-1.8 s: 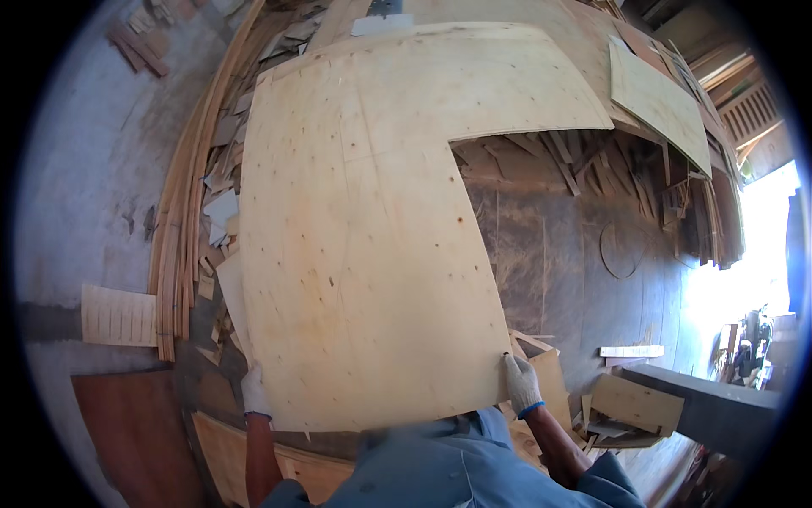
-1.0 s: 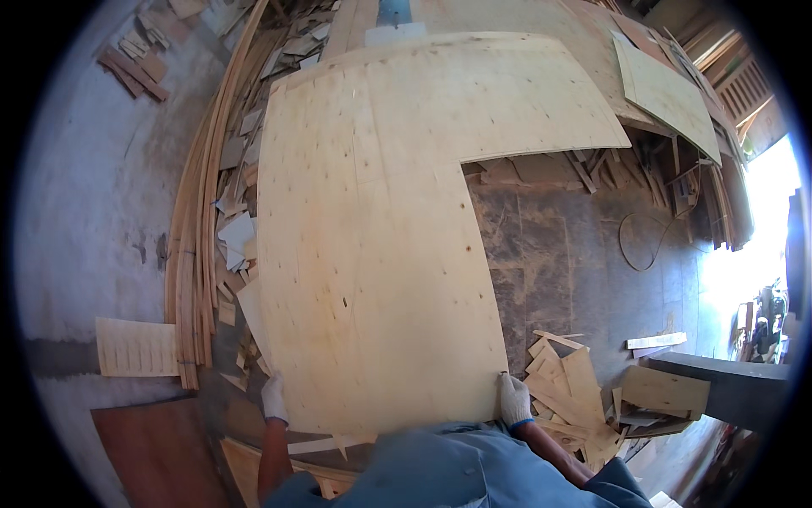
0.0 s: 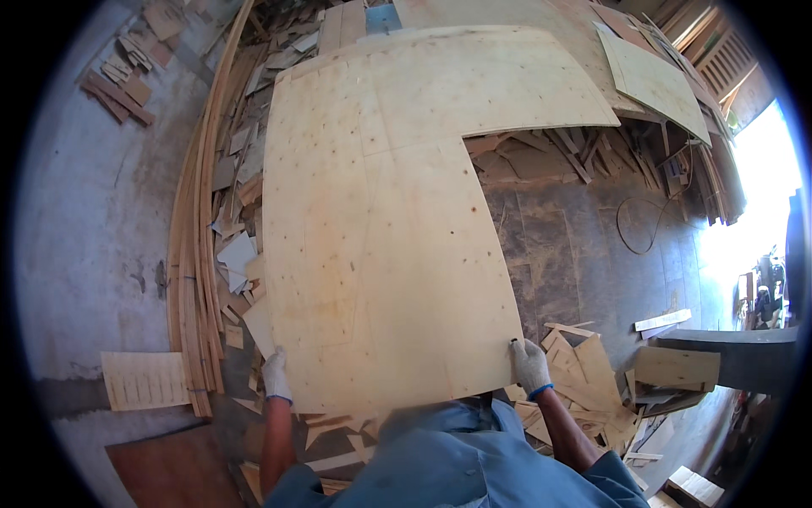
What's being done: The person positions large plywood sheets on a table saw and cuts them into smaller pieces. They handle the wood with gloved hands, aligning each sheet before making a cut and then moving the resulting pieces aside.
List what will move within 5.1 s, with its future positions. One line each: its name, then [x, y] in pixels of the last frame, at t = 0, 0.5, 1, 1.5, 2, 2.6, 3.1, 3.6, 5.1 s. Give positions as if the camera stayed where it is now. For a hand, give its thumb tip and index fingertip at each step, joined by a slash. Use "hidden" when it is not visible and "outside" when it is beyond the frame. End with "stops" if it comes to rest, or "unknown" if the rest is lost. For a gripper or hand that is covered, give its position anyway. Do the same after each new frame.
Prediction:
large notched plywood sheet: [378, 229] [376, 229] [377, 230] [375, 227] [371, 237] [366, 220] [370, 214] [372, 212] [364, 187]
left hand: [280, 349]/[287, 352] [274, 349]/[282, 347] [275, 350]/[283, 349] [272, 341]/[283, 341] [270, 357]/[279, 356] [266, 342]/[273, 344] [273, 333]/[282, 333] [267, 327]/[277, 327] [258, 302]/[268, 305]
right hand: [514, 342]/[510, 348] [506, 354]/[504, 357] [505, 352]/[503, 358] [500, 350]/[499, 352] [502, 363]/[499, 369] [495, 345]/[492, 351] [496, 335]/[494, 343] [490, 342]/[490, 346] [484, 307]/[484, 316]

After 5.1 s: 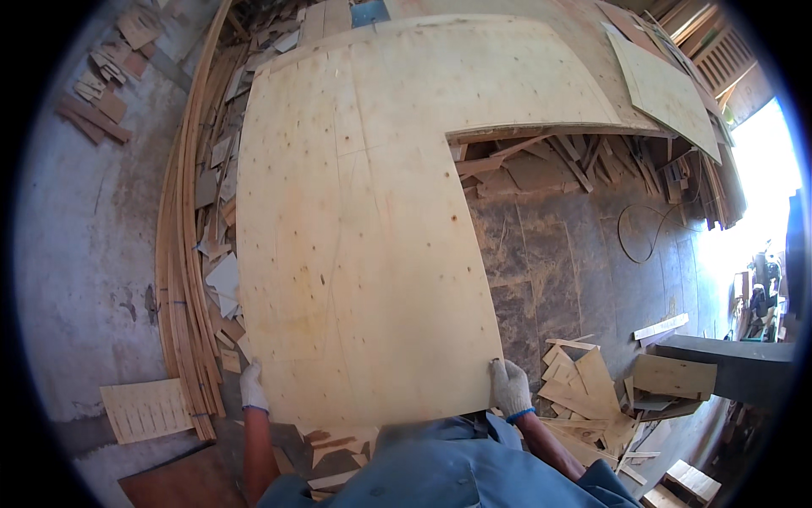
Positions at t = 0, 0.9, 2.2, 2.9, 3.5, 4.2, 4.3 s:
large notched plywood sheet: [358, 231] [352, 193] [349, 151] [348, 141] [346, 116] [345, 98] [345, 98]
left hand: [254, 359]/[265, 358] [248, 317]/[259, 316] [246, 281]/[252, 279] [242, 263]/[252, 264] [244, 235]/[251, 238] [246, 199]/[250, 202] [246, 198]/[250, 201]
right hand: [495, 364]/[492, 369] [485, 321]/[485, 328] [481, 263]/[478, 276] [478, 241]/[475, 257] [472, 204]/[472, 221] [459, 163]/[460, 184] [458, 161]/[459, 182]

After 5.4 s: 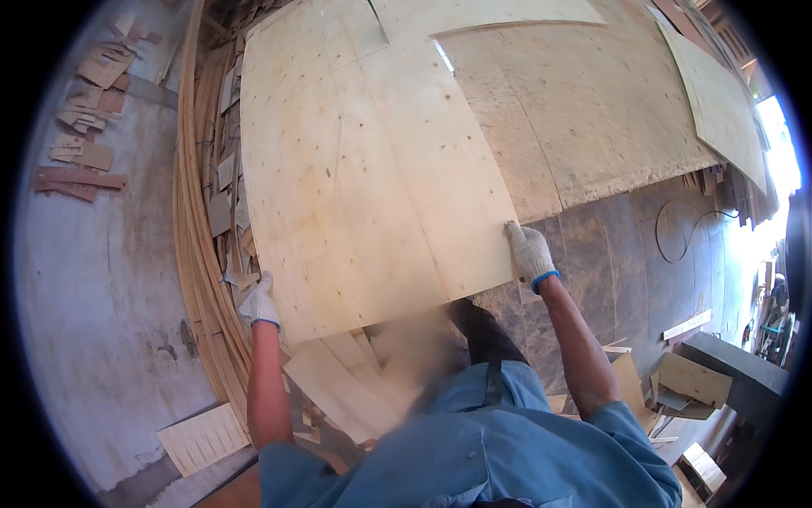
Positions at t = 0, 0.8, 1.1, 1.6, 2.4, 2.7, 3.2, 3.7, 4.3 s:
large notched plywood sheet: [362, 146] [358, 181] [369, 171] [377, 133] [376, 93] [374, 99] [380, 109] [365, 124] [352, 149]
rectangular plywood panel: [476, 13] outside outside outside [460, 4] [457, 5] [488, 3] [696, 86] [696, 86]
left hand: [266, 274]/[270, 272] [277, 312]/[285, 307] [296, 282]/[283, 275] [471, 153]/[461, 143] [466, 143]/[461, 140] [465, 145]/[461, 140] [455, 150]/[450, 143] [458, 154]/[451, 146] [461, 143]/[451, 139]
right hand: [511, 224]/[507, 239] [512, 283]/[511, 279] [514, 276]/[518, 280] [601, 77]/[606, 82] [581, 8]/[586, 18] [581, 2]/[581, 14] outside/[619, 2] [723, 112]/[719, 112] [541, 246]/[533, 239]

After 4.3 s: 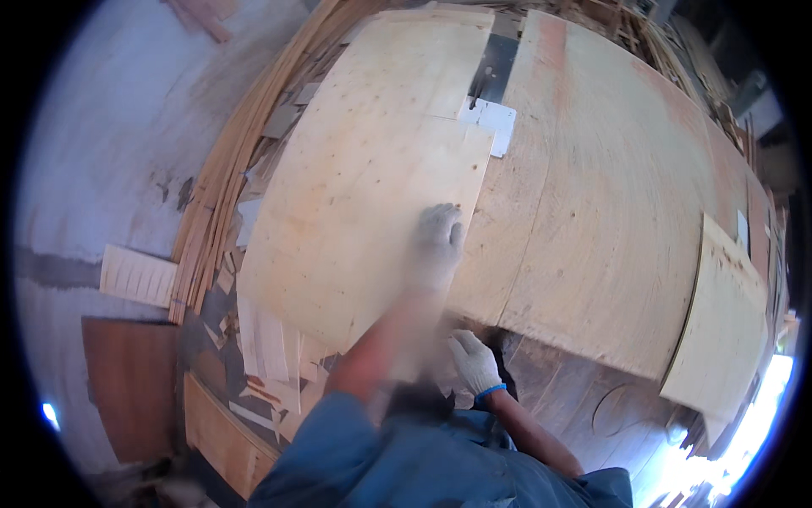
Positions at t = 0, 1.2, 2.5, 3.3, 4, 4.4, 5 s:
large notched plywood sheet: [374, 171] [419, 262] [514, 242] [524, 243] [524, 222] [530, 202] [563, 152]
left hand: [458, 227]/[454, 217] [336, 387]/[337, 385] [372, 254]/[378, 252] [356, 345]/[366, 333] [360, 281]/[364, 269] [384, 236]/[389, 230] [397, 170]/[406, 170]
right hand: [452, 347]/[454, 337] [574, 375]/[577, 369] [630, 411]/[615, 398] [613, 328]/[602, 321] [670, 325]/[660, 318] [637, 321]/[624, 320] [648, 261]/[637, 262]

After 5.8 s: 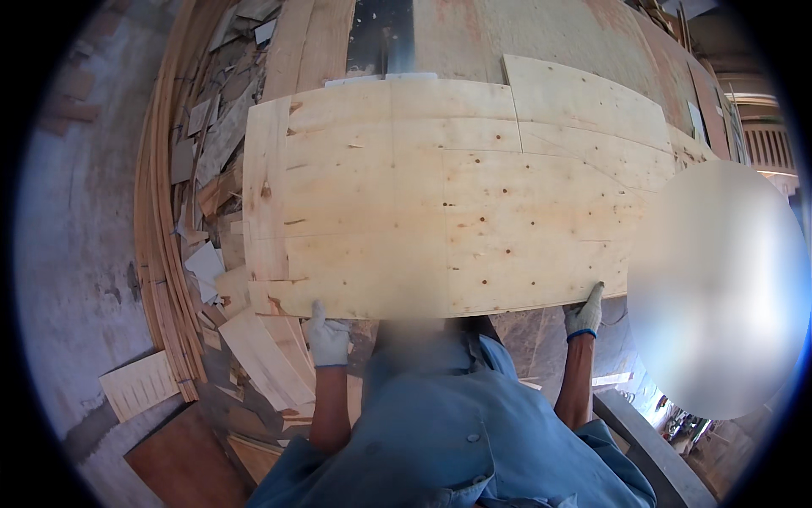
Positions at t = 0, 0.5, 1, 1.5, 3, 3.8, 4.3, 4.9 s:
large notched plywood sheet: [463, 197] [463, 193] [460, 191] [457, 178] [457, 173] [461, 172] [465, 177] [466, 180]
left hand: [315, 304]/[319, 293] [326, 308]/[330, 299] [315, 304]/[320, 293] [321, 297]/[331, 287] [418, 282]/[418, 278] [420, 276]/[423, 270] [414, 273]/[426, 284] [414, 267]/[432, 281]
right hand: [601, 284]/[588, 278] [603, 280]/[588, 276] [595, 285]/[590, 280] [606, 276]/[592, 269] [592, 271]/[584, 264] [596, 258]/[578, 253] [596, 256]/[580, 251] [595, 251]/[579, 248]

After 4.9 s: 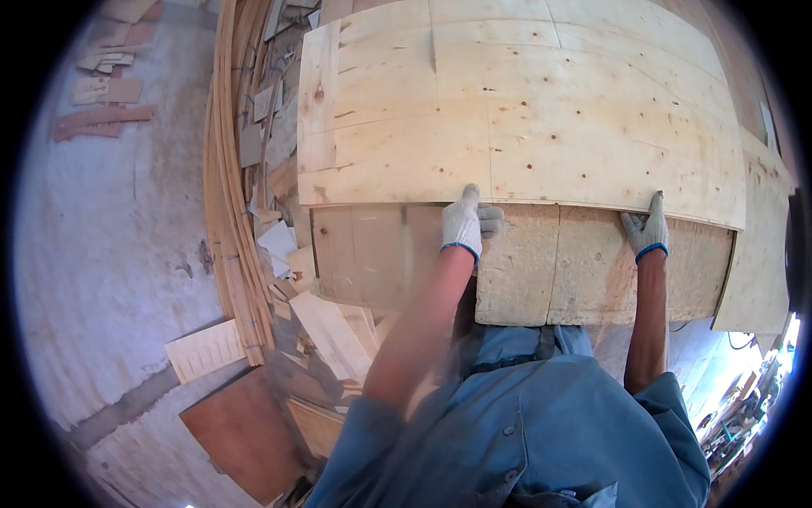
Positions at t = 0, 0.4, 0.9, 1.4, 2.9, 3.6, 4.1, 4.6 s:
large notched plywood sheet: [520, 104] [530, 105] [537, 111] [540, 112] [557, 128] [604, 114] [658, 147] [687, 297]
left hand: [469, 185]/[488, 204] [468, 182]/[487, 200] [467, 178]/[483, 194] [466, 173]/[483, 187] [478, 159]/[494, 165] [477, 140]/[496, 150] [551, 175]/[556, 195] [564, 259]/[572, 265]
right hand: [660, 192]/[643, 192] [659, 191]/[642, 190] [657, 187]/[643, 187] [659, 184]/[643, 183] [653, 170]/[639, 166] [654, 159]/[642, 153] [722, 200]/[708, 201] [710, 366]/[698, 354]

